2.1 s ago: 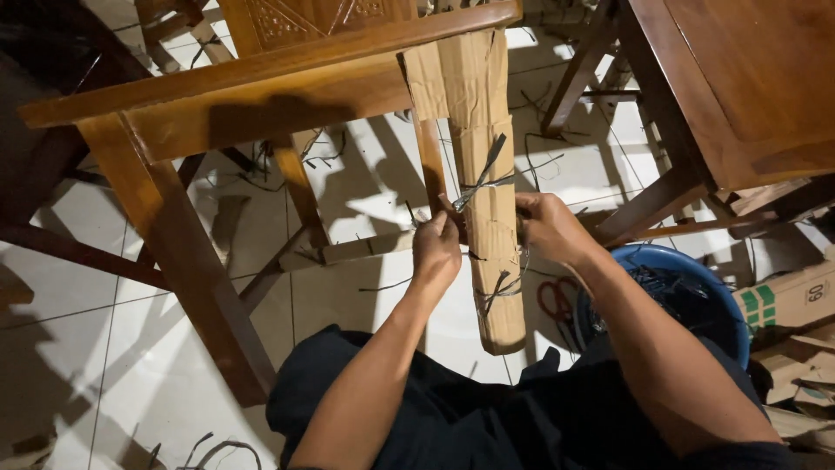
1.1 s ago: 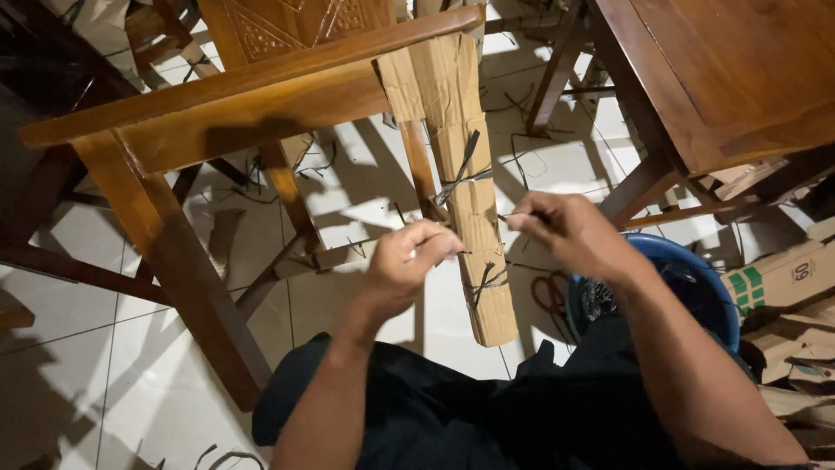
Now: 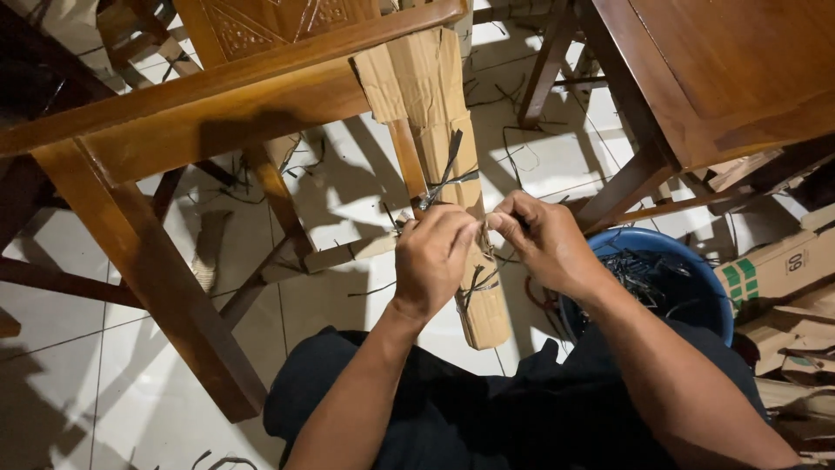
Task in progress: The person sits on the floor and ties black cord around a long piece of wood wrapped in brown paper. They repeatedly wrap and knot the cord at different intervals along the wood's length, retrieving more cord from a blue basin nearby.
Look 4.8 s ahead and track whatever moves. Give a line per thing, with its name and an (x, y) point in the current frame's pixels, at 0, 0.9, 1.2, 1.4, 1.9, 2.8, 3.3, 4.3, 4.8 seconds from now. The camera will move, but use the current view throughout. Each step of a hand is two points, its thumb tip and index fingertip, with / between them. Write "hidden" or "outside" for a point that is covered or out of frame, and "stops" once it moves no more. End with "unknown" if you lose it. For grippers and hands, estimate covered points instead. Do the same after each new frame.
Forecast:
black plastic cord: (483, 226) (482, 220) (478, 221) (473, 221) (460, 220) (462, 232) (464, 224) (465, 221) (472, 230)
left hand: (478, 222)/(476, 224) (467, 220)/(476, 234) (467, 216)/(474, 233) (463, 213)/(466, 227) (451, 209)/(452, 207) (472, 235)/(460, 226) (468, 233)/(462, 232) (451, 231)/(458, 241) (457, 260)/(460, 268)
right hand: (491, 217)/(497, 227) (527, 167)/(510, 167) (481, 226)/(479, 213) (485, 223)/(489, 224) (465, 238)/(465, 221) (467, 231)/(479, 235) (470, 225)/(483, 228) (482, 213)/(497, 217) (494, 209)/(502, 228)

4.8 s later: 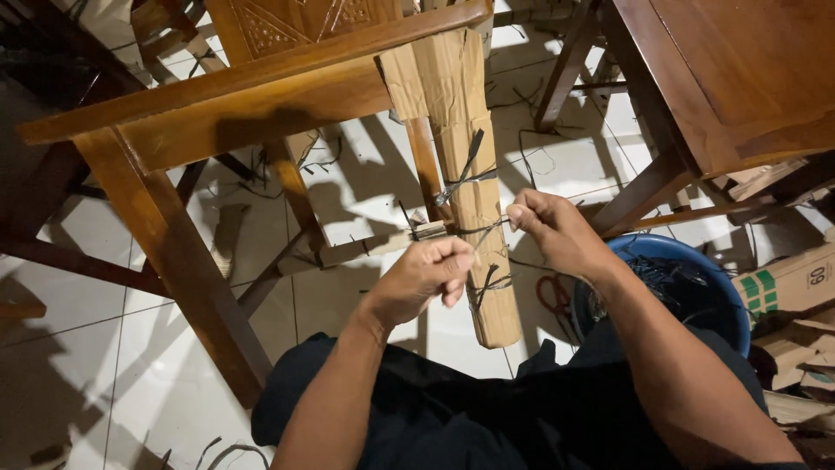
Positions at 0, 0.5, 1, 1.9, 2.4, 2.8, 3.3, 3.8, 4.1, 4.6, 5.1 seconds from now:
left hand: (473, 257)/(475, 265) (461, 212)/(469, 230) (473, 219)/(479, 215) (491, 233)/(494, 214) (495, 225)/(493, 224) (484, 219)/(484, 225) (481, 223)/(485, 223) (475, 228)/(469, 201) (479, 229)/(466, 201) (480, 230)/(460, 203) (479, 230)/(464, 210)
right hand: (510, 208)/(518, 228) (498, 213)/(500, 232) (507, 203)/(510, 226) (497, 213)/(500, 233) (513, 207)/(491, 203) (497, 217)/(509, 218) (492, 234)/(503, 233) (492, 226)/(496, 229) (492, 228)/(490, 224) stops

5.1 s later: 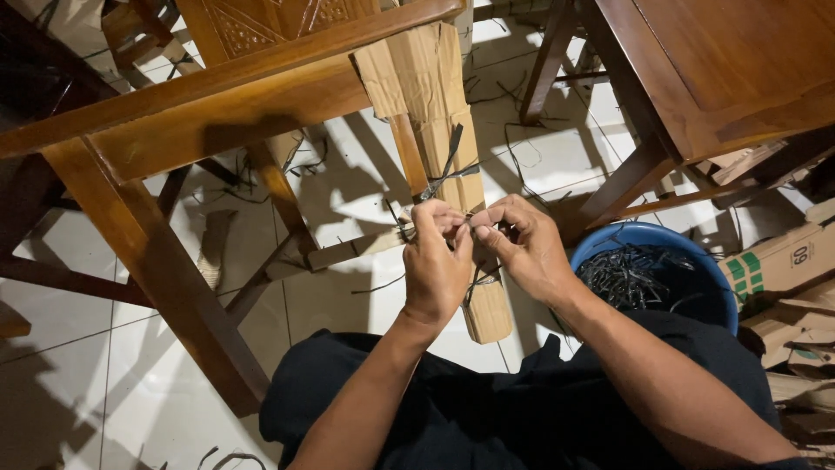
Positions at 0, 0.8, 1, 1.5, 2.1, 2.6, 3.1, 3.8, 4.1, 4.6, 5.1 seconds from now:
left hand: (464, 230)/(448, 210) (460, 231)/(451, 222) (452, 231)/(446, 225) (440, 240)/(437, 232) (403, 229)/(388, 219) (344, 261)/(326, 252) (411, 326)/(411, 311) (501, 306)/(467, 294) (509, 305)/(473, 291) (515, 304)/(497, 286) (505, 303)/(496, 279)
right hand: (475, 230)/(474, 221) (474, 208)/(475, 210) (480, 196)/(480, 208) (498, 190)/(496, 200) (511, 200)/(523, 169) (495, 243)/(496, 200) (493, 296)/(517, 264) (516, 313)/(509, 299) (587, 294)/(587, 295) (634, 253)/(613, 257) (654, 224)/(640, 234)

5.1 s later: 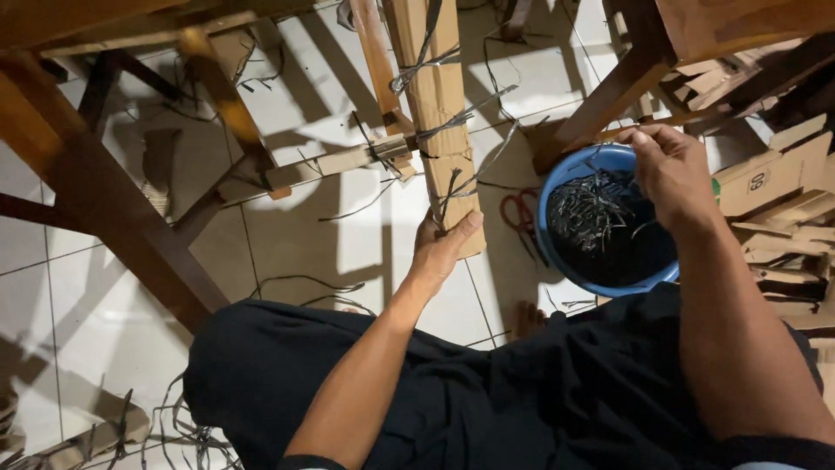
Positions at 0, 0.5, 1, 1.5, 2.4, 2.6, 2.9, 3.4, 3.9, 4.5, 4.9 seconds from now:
black plastic cord: hidden hidden hidden (630, 161) (519, 173) (535, 185) (497, 208) (481, 207) (489, 221) (484, 219) (438, 201)
left hand: (477, 217)/(468, 195) (474, 209)/(461, 197) (472, 205)/(458, 201) (479, 209)/(464, 198) (445, 257)/(454, 271) (468, 270)/(470, 279) (506, 237)/(497, 227) (475, 224)/(480, 220) (477, 226)/(481, 218) (479, 227)/(480, 227) (435, 200)/(438, 204)
right hand: (634, 133)/(619, 144) (628, 188)/(640, 177) (558, 234)/(557, 234) (630, 165)/(627, 161) (523, 176)/(523, 175) (532, 171)/(533, 169) (494, 195)/(497, 192) (489, 222)/(489, 211) (498, 218)/(492, 221) (519, 205)/(517, 197) (650, 169)/(654, 173)

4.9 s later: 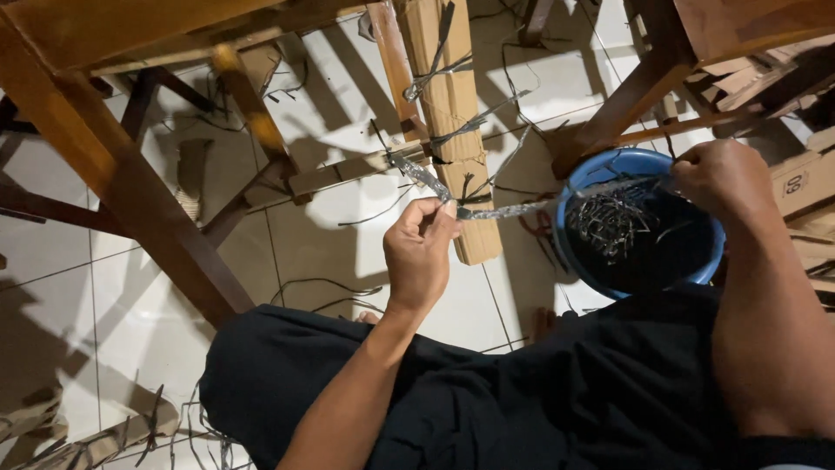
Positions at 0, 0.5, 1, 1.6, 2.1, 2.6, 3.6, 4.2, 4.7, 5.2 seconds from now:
black plastic cord: (453, 206) (463, 200) (498, 225) (503, 223) (503, 220) (477, 216) (490, 295) (479, 270) hidden hidden
left hand: (449, 206)/(452, 210) (464, 207)/(464, 199) (495, 224)/(495, 225) (497, 231)/(497, 229) (494, 234)/(494, 234) (474, 224)/(479, 226) (498, 270)/(497, 264) (442, 277)/(437, 276) (452, 238)/(447, 203) (456, 232)/(449, 197)
right hand: (673, 172)/(678, 177) (678, 176)/(688, 199) (505, 239)/(499, 243) (512, 229)/(511, 232) (508, 233)/(510, 234) (557, 201)/(561, 197) (527, 261)/(501, 224) (525, 272)/(520, 264) (503, 248)/(496, 234) (501, 242)/(488, 233)

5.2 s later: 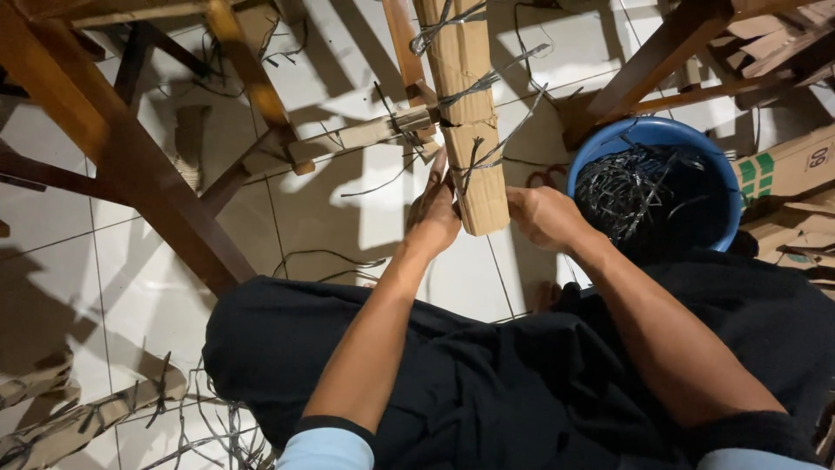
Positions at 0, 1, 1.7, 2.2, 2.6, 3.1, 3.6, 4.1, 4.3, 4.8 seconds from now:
black plastic cord: hidden (451, 208) (496, 222) (495, 208) (502, 201) (495, 204) (480, 205) (477, 200) (478, 199) (487, 210)
left hand: (463, 203)/(456, 167) (446, 213)/(447, 220) (487, 213)/(487, 223) (491, 222)/(497, 204) (494, 213)/(499, 207) (489, 209)/(488, 210) (480, 202)/(469, 198) (470, 202)/(469, 187) (474, 203)/(473, 184) (478, 234)/(481, 210)
right hand: (509, 215)/(496, 204) (523, 203)/(515, 192) (504, 225)/(511, 229) (492, 219)/(498, 221) (526, 189)/(511, 193) (504, 197)/(505, 201) (487, 218)/(486, 200) (496, 211)/(489, 210) (497, 214)/(498, 216) (492, 207)/(503, 215)

